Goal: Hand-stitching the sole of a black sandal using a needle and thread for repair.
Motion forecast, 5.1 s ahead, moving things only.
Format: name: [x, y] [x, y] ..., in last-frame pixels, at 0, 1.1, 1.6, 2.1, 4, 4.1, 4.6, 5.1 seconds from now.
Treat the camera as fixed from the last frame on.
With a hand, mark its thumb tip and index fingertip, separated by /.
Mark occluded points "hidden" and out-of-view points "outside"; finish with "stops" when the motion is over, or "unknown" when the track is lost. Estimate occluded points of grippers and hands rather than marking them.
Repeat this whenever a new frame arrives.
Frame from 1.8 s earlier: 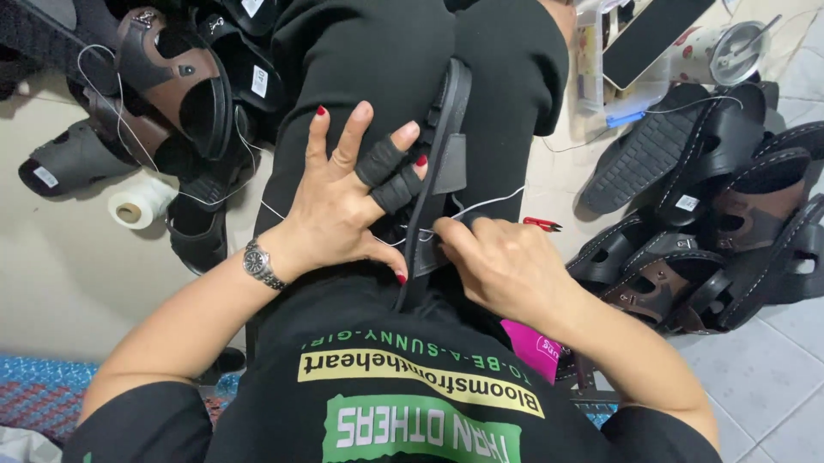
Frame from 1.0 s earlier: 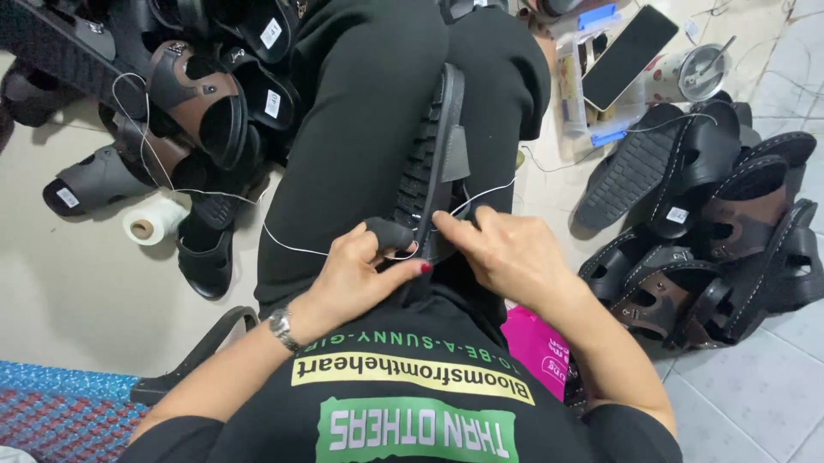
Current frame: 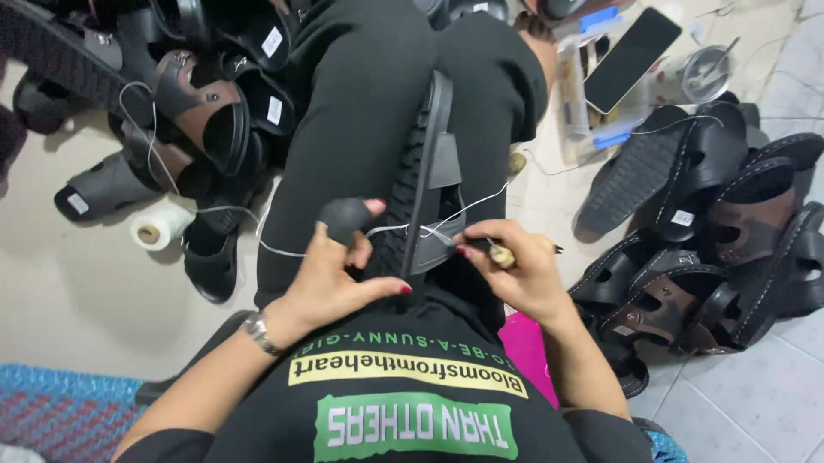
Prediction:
black sandal with grey straps: [427, 186] [428, 185] [428, 185] [428, 185] [409, 181] [401, 187] [408, 188] [411, 180]
wooden-handled stitching awl: [500, 255] hidden hidden [519, 228] [448, 210] [447, 218] [446, 220] [414, 209]
white thread: [418, 228] [394, 229] [405, 215] [429, 225] hidden [367, 258] [373, 234] [373, 234]
left hand: [405, 290]/[380, 202] [371, 250]/[366, 218] [246, 204]/[251, 173] [401, 231]/[383, 201] unknown
right hand: [462, 252]/[462, 231] [456, 212]/[465, 213] [670, 226]/[691, 195] [492, 234]/[484, 238] [463, 236]/[431, 201] [451, 235]/[415, 202] [447, 239]/[414, 206] [417, 222]/[414, 200]

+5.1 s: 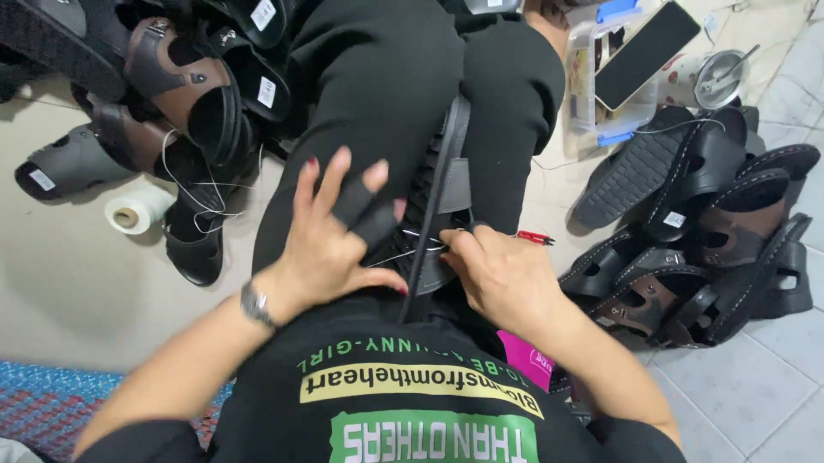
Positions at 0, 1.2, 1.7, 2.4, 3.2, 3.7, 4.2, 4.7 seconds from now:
wooden-handled stitching awl: [444, 242] [516, 288] [555, 248] [529, 281] [528, 277] [528, 274] [503, 232] [504, 249]
white thread: [393, 258] [425, 251] [429, 252] [433, 257] [406, 230] [442, 240] [409, 250] [410, 245]
left hand: [403, 277]/[396, 201] [416, 294]/[390, 208] [439, 289]/[422, 205] [444, 298]/[428, 219] [174, 184]/[151, 169] [402, 285]/[414, 280] [377, 297]/[337, 312] [404, 276]/[417, 164]
right hand: [446, 255]/[446, 233] [481, 303]/[491, 257] [498, 256]/[523, 228] [509, 307]/[497, 288] unknown

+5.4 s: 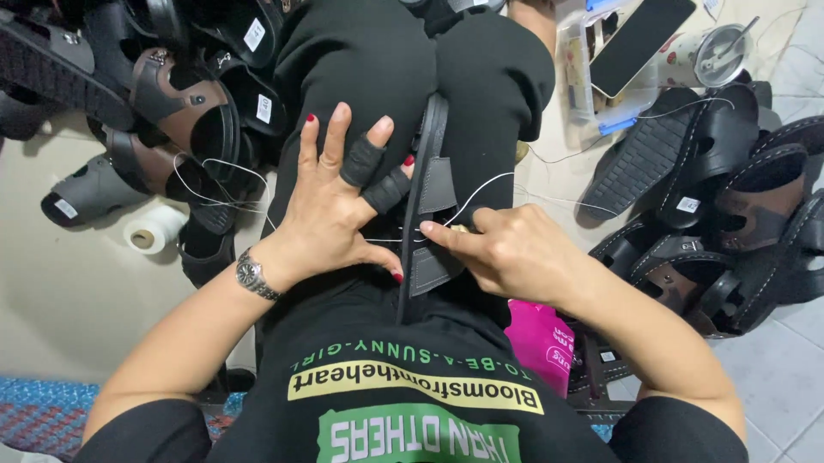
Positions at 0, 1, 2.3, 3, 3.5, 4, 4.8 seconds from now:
wooden-handled stitching awl: [457, 230] [489, 269] hidden [522, 225] [496, 227] [470, 229] [447, 221]
white thread: [386, 239] [423, 240] [408, 211] [431, 230] [374, 226] [387, 232] [417, 222]
left hand: [405, 269]/[417, 165] [425, 269]/[403, 220] [170, 189]/[115, 150] [404, 240]/[377, 217] [226, 195]/[184, 186] [403, 267]/[414, 155] [402, 238]/[403, 218]
right hand: [462, 249]/[429, 223] [519, 286]/[483, 253] [628, 216]/[626, 211] [487, 230]/[484, 234] [501, 243]/[476, 203] [472, 247]/[437, 213] [455, 228]/[457, 214]

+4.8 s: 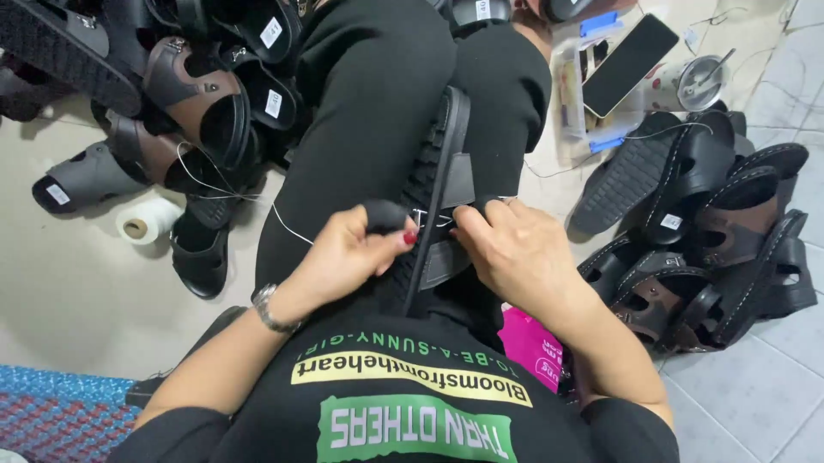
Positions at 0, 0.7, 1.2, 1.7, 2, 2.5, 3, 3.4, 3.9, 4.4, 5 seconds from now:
black sandal with grey straps: [435, 199] [436, 203] [454, 201] [454, 201] [454, 201] [454, 201] [447, 207] [442, 201] [442, 199] [446, 196] [449, 204]
wooden-handled stitching awl: [451, 220] [504, 245] [447, 253] [498, 257] [527, 259] [547, 201] [497, 228] [471, 219] [455, 214] [494, 230] [541, 249]
white thread: [420, 221] [432, 229] [412, 227] [421, 212] [432, 220] [428, 214] [407, 221] [407, 221] [429, 213] [442, 220] [442, 218]
left hand: [406, 235]/[407, 216] [432, 268]/[405, 174] [391, 243]/[394, 205] [309, 193]/[319, 159] [386, 264]/[410, 248] [329, 267]/[319, 286] [403, 258]/[426, 144] [415, 256]/[442, 152] [389, 251]/[401, 231] [439, 246]/[414, 208] [446, 255]/[426, 174]
right hand: [458, 226]/[460, 213] [472, 257]/[486, 239] [472, 228]/[472, 222] [676, 232]/[694, 211] [492, 266]/[490, 258] [513, 196]/[532, 173] [493, 240]/[465, 210] [490, 246]/[454, 201] [469, 222]/[468, 214] [522, 271]/[493, 237] [510, 261]/[501, 243]

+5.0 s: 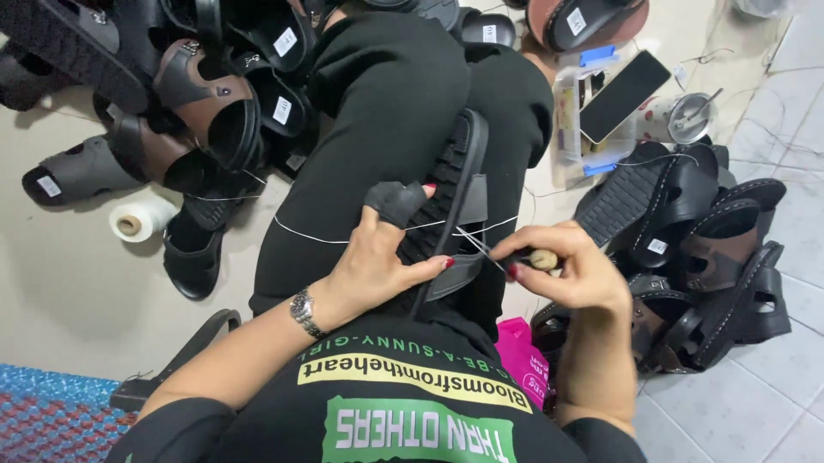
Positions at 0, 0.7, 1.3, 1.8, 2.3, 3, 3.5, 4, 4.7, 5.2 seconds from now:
black sandal with grey straps: [451, 212] [438, 211] [438, 211] [450, 198] [389, 215] [448, 202] [448, 206] [450, 207] [445, 200] [442, 197]
wooden-handled stitching awl: [541, 260] [551, 240] [559, 223] [490, 143] [545, 194] [510, 219] [500, 212] [471, 210] [458, 213] [474, 212]
white thread: [444, 225] [427, 207] [448, 223] [318, 240] [367, 220] [413, 219] [413, 219] [413, 219] [324, 242] [422, 211]
left hand: [447, 262]/[431, 181] [228, 159]/[214, 152] [425, 229]/[389, 227] [440, 292]/[389, 265] [215, 182]/[181, 186] [424, 261]/[445, 149] [425, 257]/[447, 149] [432, 258]/[443, 154] [433, 247]/[426, 222] [439, 247]/[417, 228]
right hand: [509, 270]/[501, 253] [793, 329]/[800, 339] [549, 220]/[536, 227] [446, 142]/[492, 135] [532, 196]/[534, 186] [505, 238]/[478, 203] [496, 229]/[466, 197] [475, 227]/[462, 201] [470, 215]/[467, 201] [474, 220]/[455, 201]

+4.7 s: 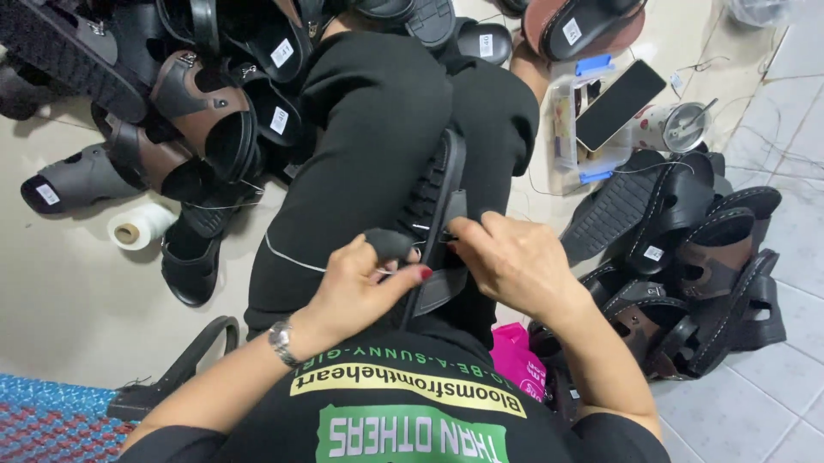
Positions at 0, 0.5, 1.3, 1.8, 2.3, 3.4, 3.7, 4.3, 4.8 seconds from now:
wooden-handled stitching awl: [448, 235] [464, 235] [565, 258] [572, 274] hidden [588, 185] [495, 240] [493, 235] [464, 226]
white thread: [309, 266] [411, 233] [450, 237] [443, 235] [425, 224] [414, 220] [411, 228] [411, 228] [429, 228]
left hand: [422, 270]/[415, 244] [429, 269]/[406, 250] [448, 292]/[443, 205] [373, 243]/[368, 228] [346, 217]/[332, 218] [187, 245]/[205, 238] [157, 158]/[109, 130] [422, 269]/[442, 166] [399, 243]/[389, 234]
right hand: [460, 238]/[457, 223] [464, 243]/[445, 223] [530, 279]/[538, 252] [560, 250]/[561, 243] [583, 271]/[591, 242] [548, 201]/[566, 167] [490, 252]/[463, 219] [498, 254]/[463, 215] [471, 238]/[476, 217]

